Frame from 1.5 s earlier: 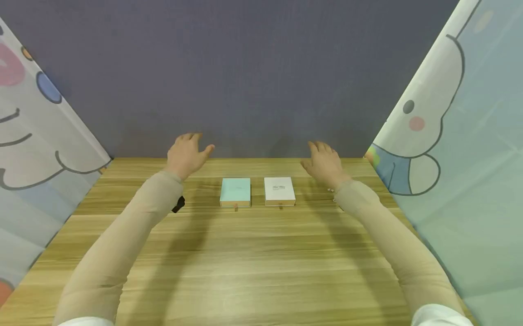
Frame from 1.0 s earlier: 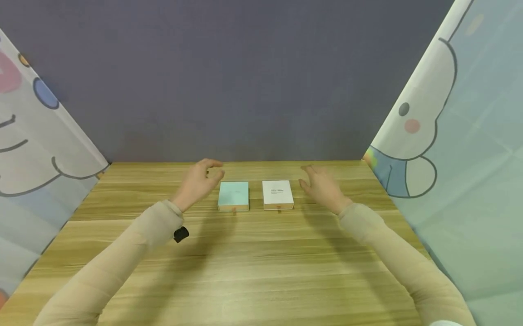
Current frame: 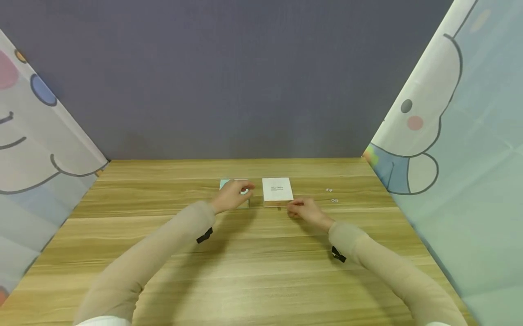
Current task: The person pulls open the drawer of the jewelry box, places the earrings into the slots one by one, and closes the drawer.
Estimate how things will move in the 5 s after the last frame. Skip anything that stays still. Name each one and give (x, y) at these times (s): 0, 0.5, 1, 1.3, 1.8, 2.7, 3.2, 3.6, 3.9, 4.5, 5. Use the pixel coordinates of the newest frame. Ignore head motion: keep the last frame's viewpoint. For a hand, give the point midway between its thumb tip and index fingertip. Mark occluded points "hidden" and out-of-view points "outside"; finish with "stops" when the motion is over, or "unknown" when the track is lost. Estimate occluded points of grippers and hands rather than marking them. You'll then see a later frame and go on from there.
left hand: (254, 191) (261, 181) (265, 179) (267, 181) stops
right hand: (288, 210) (280, 209) (278, 209) (276, 209) (276, 210) (276, 215) (275, 219) (276, 221) (277, 223) stops

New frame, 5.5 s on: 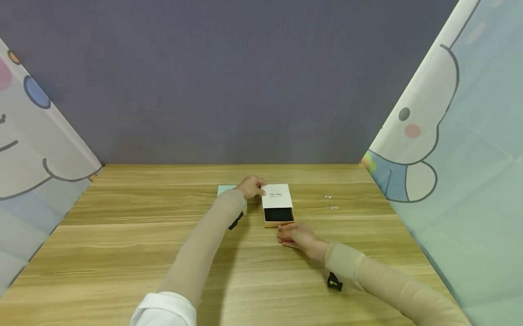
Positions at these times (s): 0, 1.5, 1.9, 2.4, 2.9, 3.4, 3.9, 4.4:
small silver stud earring: (336, 207) (336, 207) (337, 207) (336, 207) (335, 206) (332, 198) (320, 194) (307, 195)
right hand: (277, 236) (336, 205) (336, 210) (336, 210) (337, 210) (335, 201) (321, 196) (307, 199)

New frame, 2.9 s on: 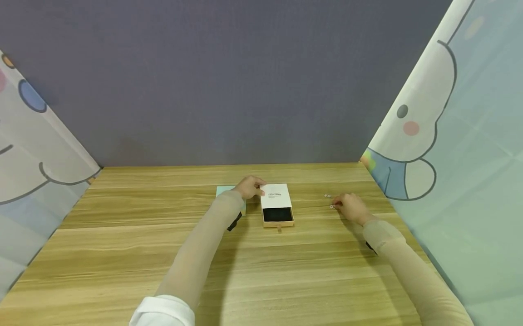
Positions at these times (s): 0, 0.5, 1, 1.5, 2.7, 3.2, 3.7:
small silver stud earring: (334, 206) (331, 197) (319, 194) (305, 195) (276, 210) (270, 214) (269, 216)
right hand: (336, 209) (334, 200) (320, 196) (306, 199) (276, 213) (269, 218) (269, 220)

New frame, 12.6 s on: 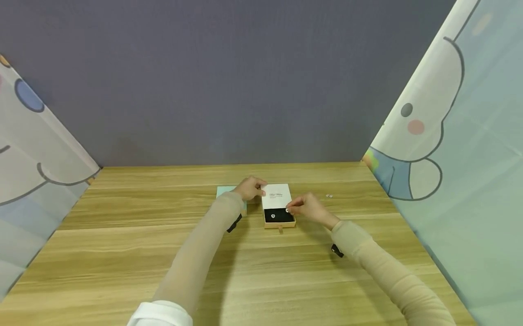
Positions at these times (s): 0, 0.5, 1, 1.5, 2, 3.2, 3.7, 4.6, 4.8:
right hand: (289, 213) (286, 216) (284, 217) (283, 217) (283, 217) (283, 216) (281, 234) (278, 233) (276, 234)

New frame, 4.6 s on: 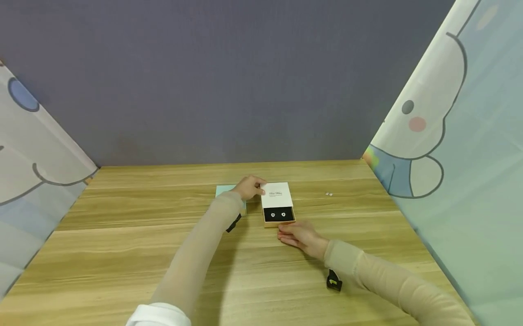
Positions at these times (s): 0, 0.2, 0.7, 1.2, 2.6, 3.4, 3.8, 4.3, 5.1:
left hand: (266, 189) (266, 189) (266, 189) (267, 189) (266, 189) (266, 190) (260, 198) (225, 217) (212, 188)
right hand: (278, 232) (276, 234) (277, 233) (277, 229) (274, 217) (280, 221) (281, 226) (262, 241) (234, 227)

